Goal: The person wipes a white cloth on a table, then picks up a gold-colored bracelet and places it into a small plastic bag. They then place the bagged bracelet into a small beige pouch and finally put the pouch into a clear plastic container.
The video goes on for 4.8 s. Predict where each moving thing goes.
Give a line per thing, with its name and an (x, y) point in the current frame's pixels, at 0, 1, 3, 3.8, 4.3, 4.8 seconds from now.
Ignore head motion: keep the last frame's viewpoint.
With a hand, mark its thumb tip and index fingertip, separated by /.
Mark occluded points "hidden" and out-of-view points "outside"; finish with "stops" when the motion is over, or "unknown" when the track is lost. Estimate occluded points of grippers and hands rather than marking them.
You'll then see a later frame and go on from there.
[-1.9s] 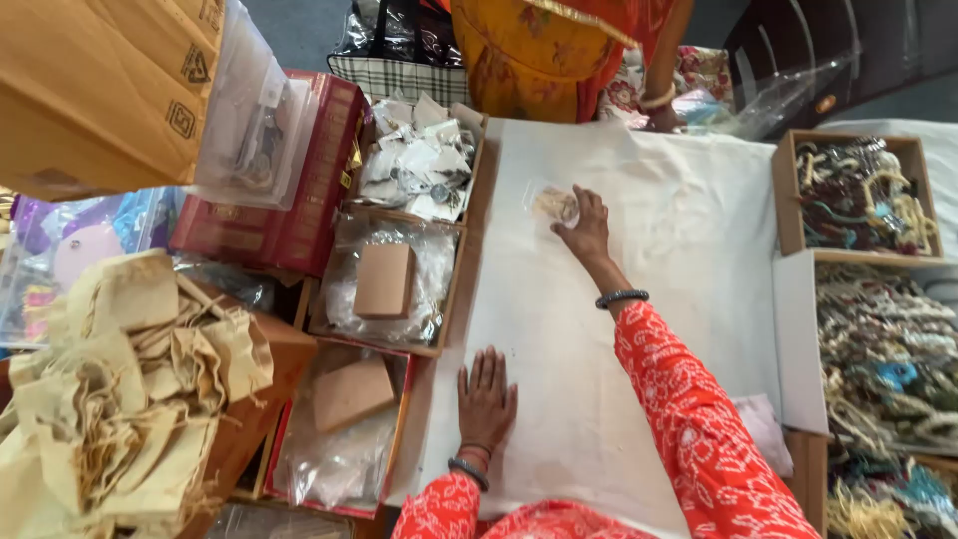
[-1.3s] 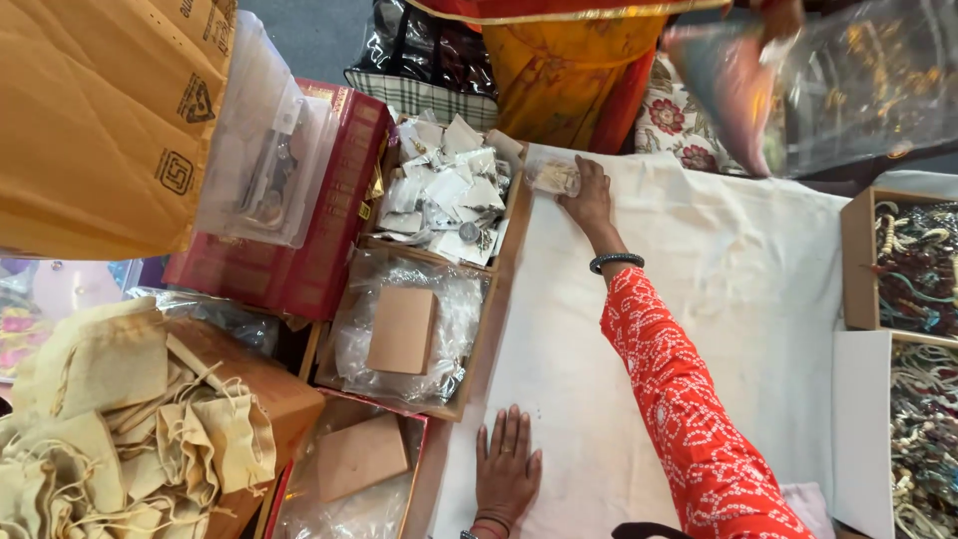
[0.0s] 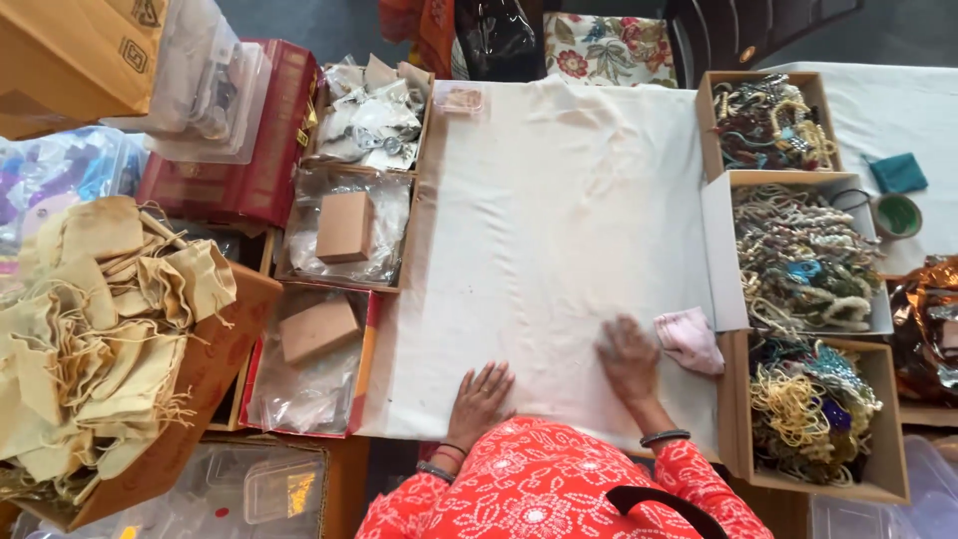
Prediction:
pink wiping cloth: (690, 340) (690, 340) (690, 340) (673, 320) (587, 291) (605, 300)
left hand: (514, 408)/(511, 373) (252, 437)/(247, 419) unknown
right hand: (598, 345)/(608, 323) (611, 351)/(625, 335) (638, 349)/(670, 324) (668, 335)/(670, 316) (592, 307)/(592, 286) (609, 316)/(609, 293)

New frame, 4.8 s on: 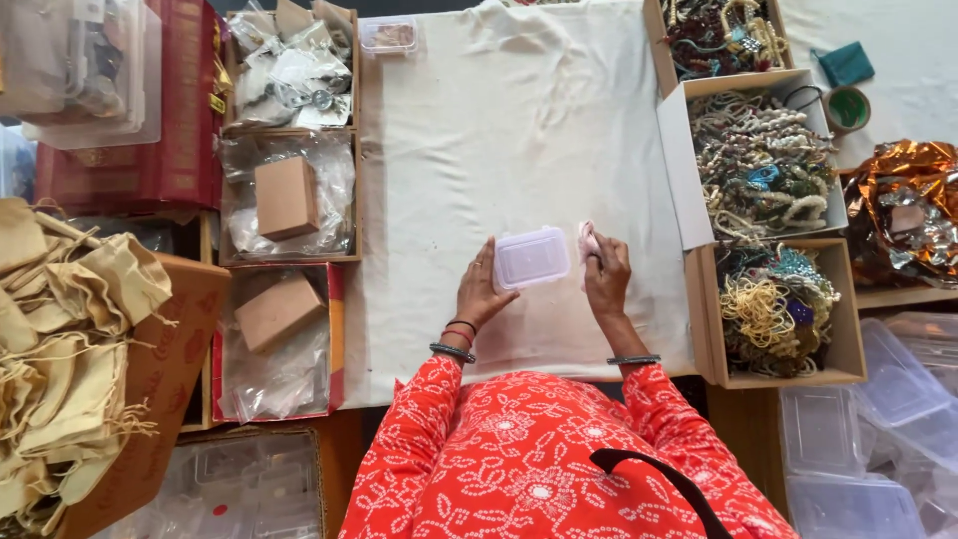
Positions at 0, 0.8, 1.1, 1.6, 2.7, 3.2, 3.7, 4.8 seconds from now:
pink wiping cloth: (588, 241) (546, 267) (640, 264) (616, 272) hidden (645, 280) (641, 284) (635, 277)
empty translucent lidded container: (531, 258) (511, 270) (387, 324) outside outside outside outside hidden
left hand: (519, 296)/(489, 235) (505, 299)/(477, 250) (417, 347)/(344, 323) outside (43, 449)/outside (311, 354)/(299, 337) (8, 428)/outside (440, 293)/(451, 294)
right hand: (596, 257)/(593, 233) (573, 284)/(563, 266) (633, 277)/(625, 260) (613, 273)/(610, 272) unknown

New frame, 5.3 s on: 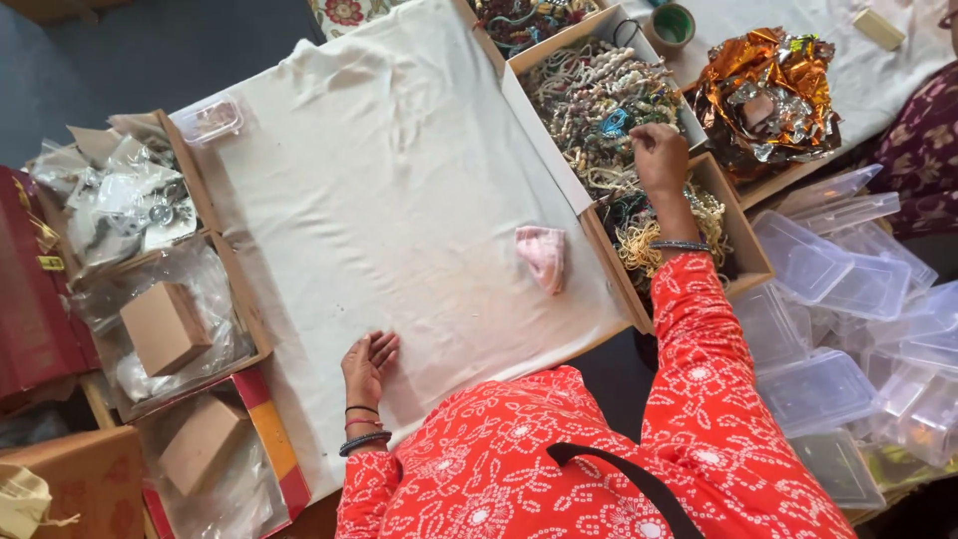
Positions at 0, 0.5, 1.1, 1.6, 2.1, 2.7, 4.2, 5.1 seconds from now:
pink wiping cloth: (542, 256) (542, 256) (542, 256) (542, 256) (535, 247) (489, 212) (522, 247) (523, 248)
gold beaded bracelet: hidden hidden (695, 206) (518, 235) (433, 284) (445, 280) (464, 252) (448, 213)
left hand: (364, 334)/(377, 332) (369, 334)/(381, 331) (366, 333)/(378, 331) (363, 331)/(375, 328) (422, 332)/(408, 311) (436, 342)/(423, 313) (455, 260)/(453, 252) (443, 201)/(455, 189)
right hand: (635, 136)/(635, 132) (673, 246)/(677, 241) (708, 205)/(710, 204) (546, 216)/(544, 210) (531, 270)/(530, 247) (491, 236)/(472, 222) (530, 271)/(517, 245) (532, 272)/(518, 246)

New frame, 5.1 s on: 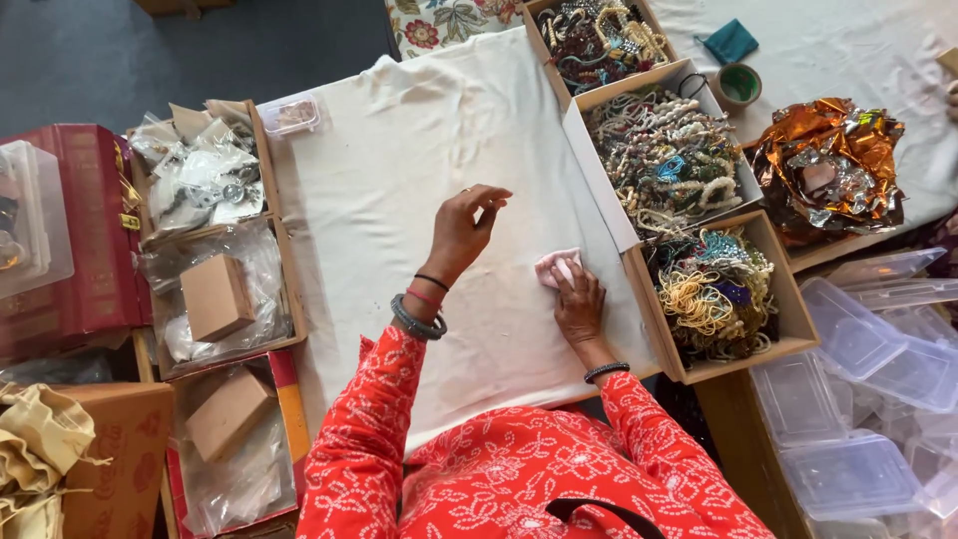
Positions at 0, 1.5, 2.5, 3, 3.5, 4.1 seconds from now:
pink wiping cloth: (557, 268) (535, 217) (552, 263) (551, 265) (551, 262) (494, 234)
gold beaded bracelet: (495, 219) (489, 273) (469, 280) (486, 255) (454, 268) (454, 286)
left hand: (493, 207)/(506, 197) (465, 339)/(462, 312) (482, 299)/(476, 289) (482, 229)/(481, 227) (439, 335)/(425, 312) (442, 345)/(433, 319)
right hand: (563, 292)/(553, 264) (534, 231)/(523, 216) (558, 284)/(550, 258) (556, 288)/(549, 261) (556, 284)/(547, 259) (495, 245)/(487, 232)

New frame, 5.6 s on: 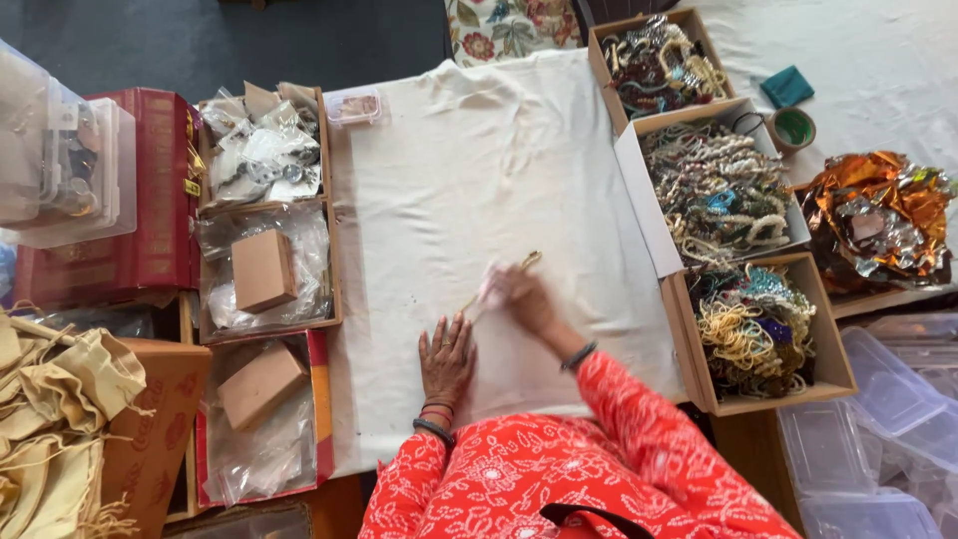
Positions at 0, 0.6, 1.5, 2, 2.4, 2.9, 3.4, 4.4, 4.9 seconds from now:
pink wiping cloth: (498, 284) (578, 266) (577, 267) (569, 266) (535, 252) (518, 258) (507, 270) (590, 274) (594, 273)
gold beaded bracelet: (482, 295) (495, 283) (543, 216) (493, 288) (495, 287) (491, 293) (487, 296) (501, 289) (501, 289)
left hand: (473, 345)/(466, 325) (490, 287)/(487, 275) (517, 235)/(509, 232) (483, 332)/(470, 302) (473, 340)/(471, 317) (473, 338)/(471, 316) (471, 337)/(469, 317) (510, 326)/(510, 326) unknown
right hand: (502, 297)/(489, 288) (581, 285)/(574, 262) (578, 287)/(574, 261) (570, 283)/(563, 262) (541, 265)/(527, 252) (530, 265)/(521, 252) (518, 278)/(508, 265) (597, 294)/(587, 270) (594, 294)/(590, 269)

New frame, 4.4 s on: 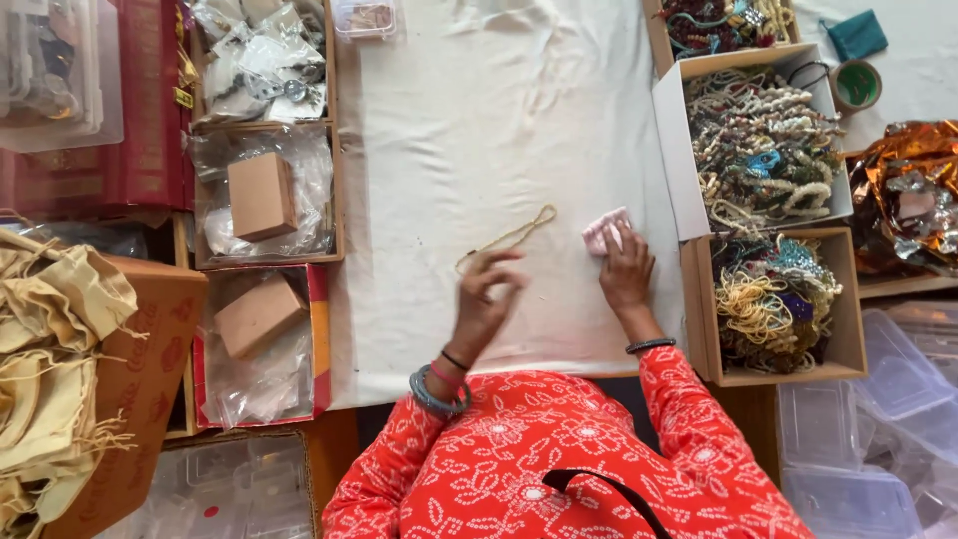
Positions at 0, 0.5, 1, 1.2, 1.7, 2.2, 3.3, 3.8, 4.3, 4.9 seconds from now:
pink wiping cloth: (605, 231) (608, 229) (606, 233) (608, 233) (543, 240) (556, 206) (617, 203) (612, 233) (613, 234) (557, 230)
gold beaded bracelet: (509, 238) (509, 238) (509, 238) (509, 238) (509, 244) (512, 241) (521, 237) (528, 227) (557, 197) (531, 210)
right hand: (609, 252)/(602, 226) (606, 252)/(605, 225) (606, 256)/(606, 229) (607, 257)/(606, 230) (546, 261)/(538, 241) (556, 218)/(560, 202) (621, 219)/(617, 203) (613, 258)/(613, 230) (611, 258)/(613, 231) (562, 243)/(562, 226)

